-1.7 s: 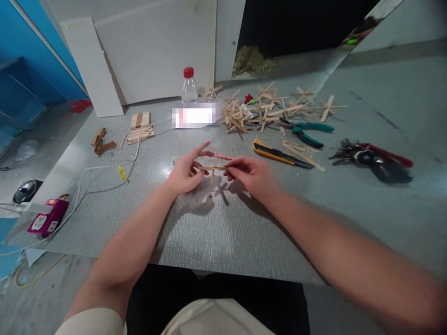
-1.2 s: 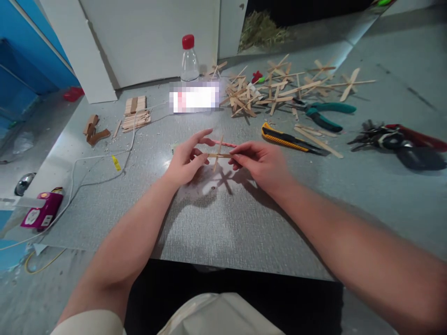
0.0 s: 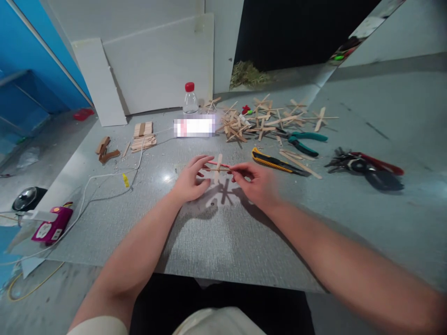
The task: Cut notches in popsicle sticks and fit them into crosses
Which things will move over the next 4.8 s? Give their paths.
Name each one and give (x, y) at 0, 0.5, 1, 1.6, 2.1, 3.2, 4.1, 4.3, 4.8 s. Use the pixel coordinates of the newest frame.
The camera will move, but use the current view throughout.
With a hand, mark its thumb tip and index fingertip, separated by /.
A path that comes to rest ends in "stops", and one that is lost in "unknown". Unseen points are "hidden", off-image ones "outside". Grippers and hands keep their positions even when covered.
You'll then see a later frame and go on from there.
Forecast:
wooden stick cross: (219, 169) (217, 174) (221, 174) (246, 152) (294, 121) (349, 101) (317, 103) (319, 103) hidden
left hand: (207, 182)/(216, 160) (203, 184)/(214, 158) (200, 178)/(207, 154) (202, 162)/(199, 153) (204, 163)/(202, 155) (196, 156)/(193, 153) stops
right hand: (232, 172)/(228, 171) (230, 172)/(227, 172) (231, 169)/(227, 169) (257, 148)/(254, 145) (299, 116)/(305, 111) (357, 92)/(370, 87) (319, 94)/(327, 89) (324, 92)/(333, 87) (318, 90)/(325, 84)

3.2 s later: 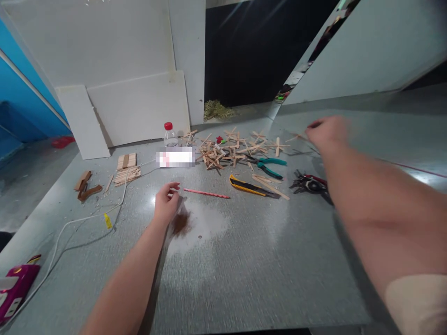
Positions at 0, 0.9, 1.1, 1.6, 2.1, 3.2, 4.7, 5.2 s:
wooden stick cross: (297, 136) (275, 136) (277, 137) hidden hidden hidden hidden hidden
left hand: (181, 188)/(179, 184) (182, 190)/(179, 188) (182, 189)/(179, 187) (183, 189)/(180, 185) (189, 195)/(185, 188) (140, 186)/(135, 181) unknown
right hand: (300, 130)/(308, 126) (275, 130)/(280, 126) (278, 129)/(283, 125) (273, 129)/(277, 124) (194, 220)/(181, 210) (206, 200)/(204, 191) unknown

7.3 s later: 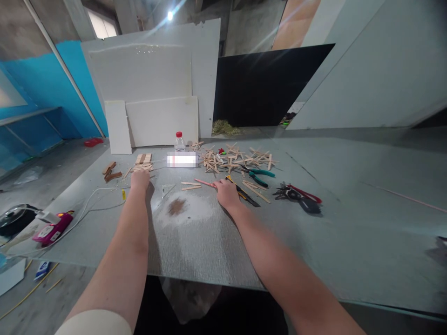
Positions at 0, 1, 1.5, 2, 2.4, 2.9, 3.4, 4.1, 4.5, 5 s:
pink pencil: hidden (222, 172) (232, 182) (221, 193) (217, 201) (208, 215) (207, 219) stops
popsicle stick: hidden (199, 195) (201, 196) (200, 199) (199, 201) (197, 204) (188, 203) (188, 210) stops
small clear plastic ruler: (168, 190) (168, 190) (168, 190) (168, 190) (170, 189) (166, 191) (176, 195) (183, 206) stops
left hand: (155, 181)/(152, 175) (191, 200)/(193, 192) (206, 216)/(207, 204) (199, 216)/(201, 209) (174, 193)/(174, 187) (170, 193)/(169, 187) (178, 194)/(177, 191) (186, 208)/(183, 206) (186, 216)/(185, 210) (186, 217)/(187, 210)

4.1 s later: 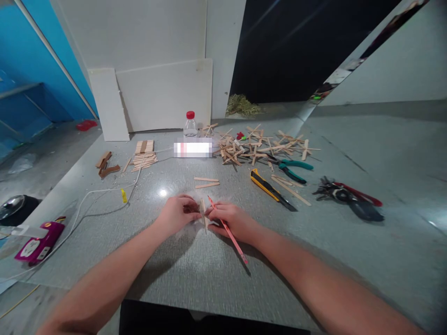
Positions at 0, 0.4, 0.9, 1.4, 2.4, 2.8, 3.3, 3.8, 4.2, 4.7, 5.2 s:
pink pencil: (228, 230) (226, 229) (225, 227) (226, 227) (229, 228) (238, 220) (250, 196) (248, 204) (249, 208) stops
left hand: (202, 212)/(197, 209) (202, 223)/(200, 216) (202, 225)/(203, 215) (204, 228)/(204, 219) (203, 221)/(206, 207) (209, 228)/(205, 208) (210, 228)/(206, 206) (212, 225)/(206, 202) stops
right hand: (209, 226)/(209, 226) (208, 226)/(209, 224) (208, 222)/(208, 221) (209, 222)/(209, 222) (212, 220)/(209, 221) (217, 209)/(211, 209) (220, 194)/(218, 201) (216, 205)/(221, 206) stops

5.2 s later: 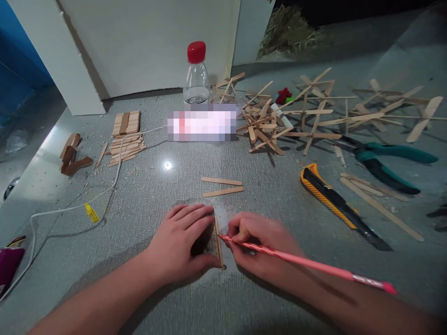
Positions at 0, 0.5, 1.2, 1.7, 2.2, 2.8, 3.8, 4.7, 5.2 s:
pink pencil: (302, 261) (302, 261) (303, 261) (303, 262) (303, 260) (304, 257) (301, 255) (300, 255) (303, 249)

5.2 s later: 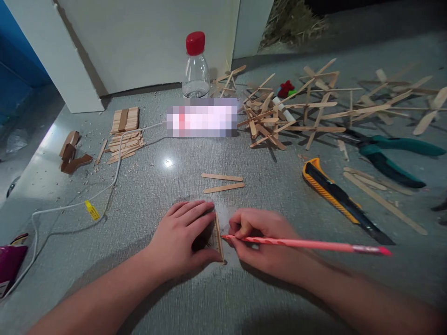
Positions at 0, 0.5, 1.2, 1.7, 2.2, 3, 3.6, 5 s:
pink pencil: (304, 244) (308, 241) (259, 267) (256, 268) (261, 265) (259, 268) (259, 267) (307, 239)
small clear plastic ruler: (213, 239) (213, 239) (212, 234) (211, 224) (208, 218) (205, 214) (204, 211) (201, 211)
left hand: (226, 264)/(217, 217) (224, 256)/(214, 228) (205, 235)/(208, 223) (214, 244)/(213, 234) (222, 249)/(212, 237) (222, 258)/(218, 239) stops
right hand: (232, 234)/(250, 245) (233, 233)/(244, 243) (233, 234)/(221, 241) (232, 236)/(214, 235) (231, 231)/(218, 233) (229, 232)/(222, 239) (228, 232)/(223, 240) (234, 230)/(241, 237)

